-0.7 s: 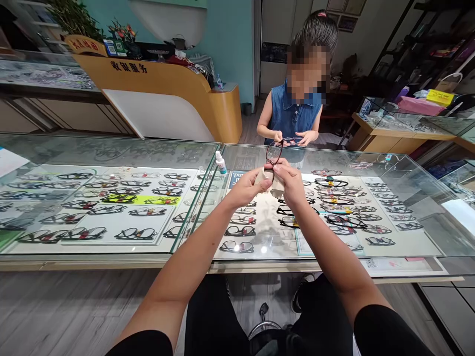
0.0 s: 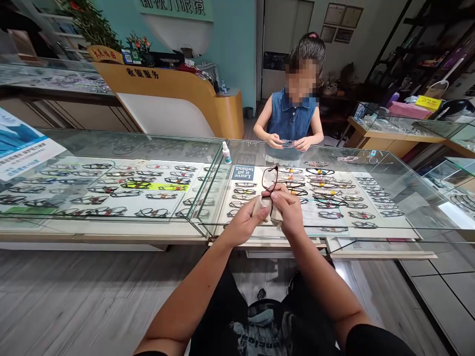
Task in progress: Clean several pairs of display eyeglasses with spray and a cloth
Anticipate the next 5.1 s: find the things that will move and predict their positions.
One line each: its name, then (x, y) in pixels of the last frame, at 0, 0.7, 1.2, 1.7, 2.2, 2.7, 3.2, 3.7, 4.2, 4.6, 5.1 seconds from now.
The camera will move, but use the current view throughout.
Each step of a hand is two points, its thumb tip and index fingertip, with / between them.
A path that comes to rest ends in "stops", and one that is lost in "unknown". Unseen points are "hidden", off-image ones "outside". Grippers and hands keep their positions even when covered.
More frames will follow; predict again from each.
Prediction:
dark red-framed eyeglasses: (270, 191) (274, 211) (274, 214) (270, 229) (268, 236) (268, 235) (280, 228) (284, 226) (279, 220) (279, 211) (271, 127)
beige cleaning cloth: (267, 209) (271, 231) (270, 233) (257, 227) (269, 228) (267, 226) (247, 212) (220, 188) hidden hidden hidden
left hand: (271, 208)/(269, 208) (279, 234)/(275, 231) (271, 227)/(268, 235) (259, 216)/(265, 223) (270, 222)/(265, 229) (273, 226)/(264, 225) (242, 203)/(247, 210) (220, 191)/(220, 187) (265, 223)/(258, 184) (273, 225)/(270, 189) (264, 147)/(243, 113)
right hand: (270, 193)/(263, 197) (277, 216)/(269, 219) (275, 218)/(266, 219) (273, 233)/(266, 237) (267, 248)/(266, 251) (267, 240)/(264, 246) (284, 227)/(278, 236) (290, 225)/(281, 233) (284, 219)/(278, 229) (280, 208)/(279, 223) (304, 143)/(302, 116)

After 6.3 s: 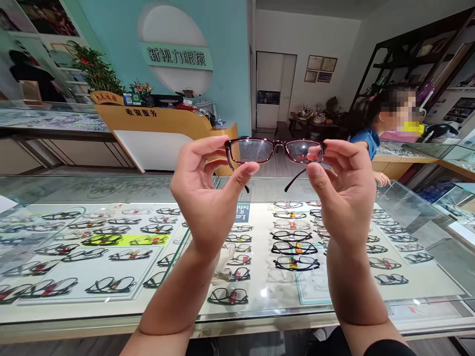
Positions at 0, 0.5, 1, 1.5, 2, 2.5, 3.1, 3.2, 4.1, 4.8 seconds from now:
left hand: (259, 170)/(230, 142) (261, 168)/(232, 139) (264, 165)/(225, 142) (263, 164)/(226, 140) (267, 165)/(233, 140) (265, 162)/(234, 139) (266, 163)/(233, 141) (267, 164)/(233, 141) (259, 171)/(230, 135) (268, 172)/(219, 134)
right hand: (307, 168)/(323, 145) (306, 167)/(326, 144) (302, 167)/(311, 145) (301, 167)/(311, 145) (309, 163)/(321, 141) (308, 164)/(324, 141) (307, 164)/(320, 144) (307, 164)/(318, 143) (303, 164)/(319, 143) (299, 167)/(313, 136)

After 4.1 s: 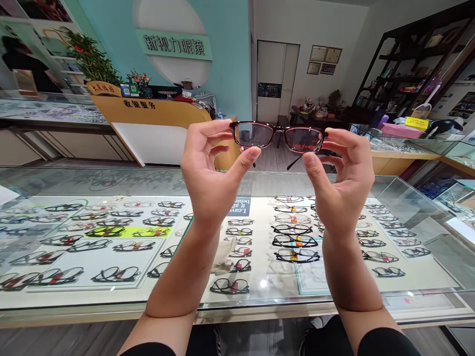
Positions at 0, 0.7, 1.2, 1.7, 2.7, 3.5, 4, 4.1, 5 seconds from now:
dark red-framed eyeglasses: (279, 136) (274, 137) (273, 138) (274, 146) (281, 148) (289, 161) (287, 166) (287, 167) (280, 153)
left hand: (261, 162)/(231, 125) (270, 164)/(221, 123) (273, 164)/(219, 123) (263, 168)/(213, 126) (271, 172)/(233, 127) (289, 184)/(269, 134) (290, 183)/(271, 133) (289, 181)/(271, 132) (287, 158)/(279, 163)
right hand: (307, 156)/(323, 135) (302, 159)/(318, 127) (302, 160)/(319, 130) (337, 157)/(322, 136) (332, 153)/(323, 142) (297, 158)/(294, 163) (292, 167)/(286, 175) (291, 168)/(287, 175) (282, 167)/(279, 165)

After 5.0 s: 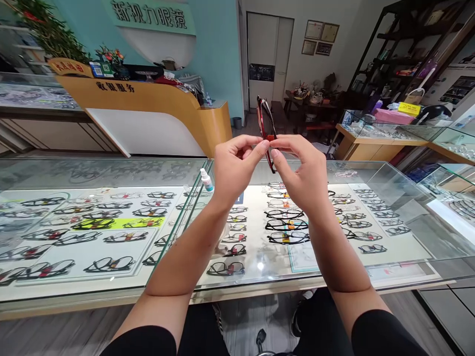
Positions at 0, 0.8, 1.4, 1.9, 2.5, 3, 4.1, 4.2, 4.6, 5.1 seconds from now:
dark red-framed eyeglasses: (267, 135) (283, 170) (278, 185) (277, 186) stops
thin gray-framed eyeglasses: hidden hidden hidden hidden hidden hidden (280, 168) (281, 163) (264, 185) (265, 201)
left hand: (274, 141)/(267, 147) (284, 172)/(283, 176) (281, 184)/(280, 185) (281, 186)/(280, 186) (281, 185)/(281, 186) (282, 185)/(281, 187) (281, 169)/(279, 170) (281, 163)/(278, 165) (265, 183)/(260, 186) (264, 197)/(263, 202)
right hand: (269, 150)/(266, 148) (307, 160)/(312, 178) (315, 165)/(320, 181) (311, 166)/(318, 181) (310, 166)/(316, 181) (309, 166)/(316, 182) (307, 166)/(314, 181) (307, 167)/(314, 181) (282, 173)/(277, 173) (272, 184)/(266, 177)

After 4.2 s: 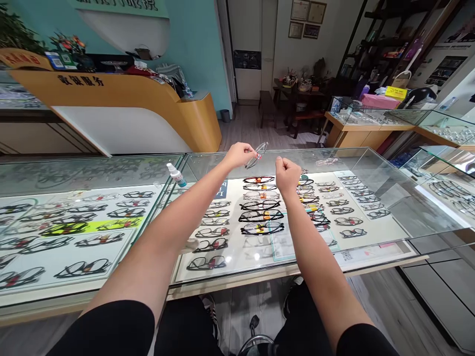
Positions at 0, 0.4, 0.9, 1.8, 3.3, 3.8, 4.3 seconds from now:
thin gray-framed eyeglasses: (257, 155) (232, 179) (232, 195) (226, 181) (223, 180) stops
left hand: (256, 155)/(254, 158) (230, 177)/(230, 180) (229, 191)/(233, 196) (223, 183)/(225, 184) (222, 181)/(222, 183) stops
right hand: (279, 157)/(286, 172) (249, 166)/(247, 166) (238, 177)/(235, 171) (229, 186)/(233, 185) (225, 190)/(230, 190) (225, 190)/(232, 192) (249, 169)/(252, 173)

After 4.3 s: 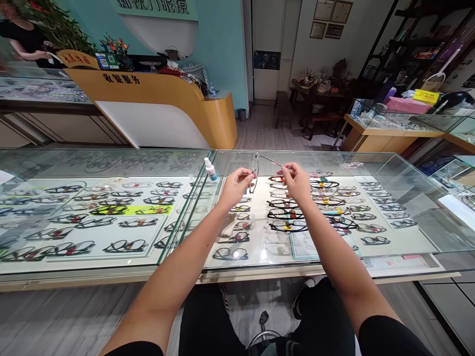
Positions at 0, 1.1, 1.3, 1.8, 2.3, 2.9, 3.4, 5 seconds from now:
thin gray-framed eyeglasses: (257, 172) (257, 174) (243, 165) (263, 175) (275, 172) (274, 168) (271, 172) (270, 171)
small white spray bottle: (211, 170) (211, 170) (211, 170) (211, 170) (211, 169) (211, 168) (231, 170) (220, 166)
left hand: (257, 175)/(252, 177) (256, 174)/(251, 176) (246, 167)/(241, 170) (264, 182)/(258, 183) (211, 156)/(216, 169) (222, 174)/(212, 165) (219, 153)/(235, 171) (227, 170)/(224, 165)
right hand: (281, 166)/(282, 170) (274, 179)/(276, 160) (273, 181)/(272, 163) (254, 190)/(252, 184) (264, 180)/(261, 170) (269, 176)/(263, 168) (265, 179)/(257, 175) (267, 175)/(258, 177)

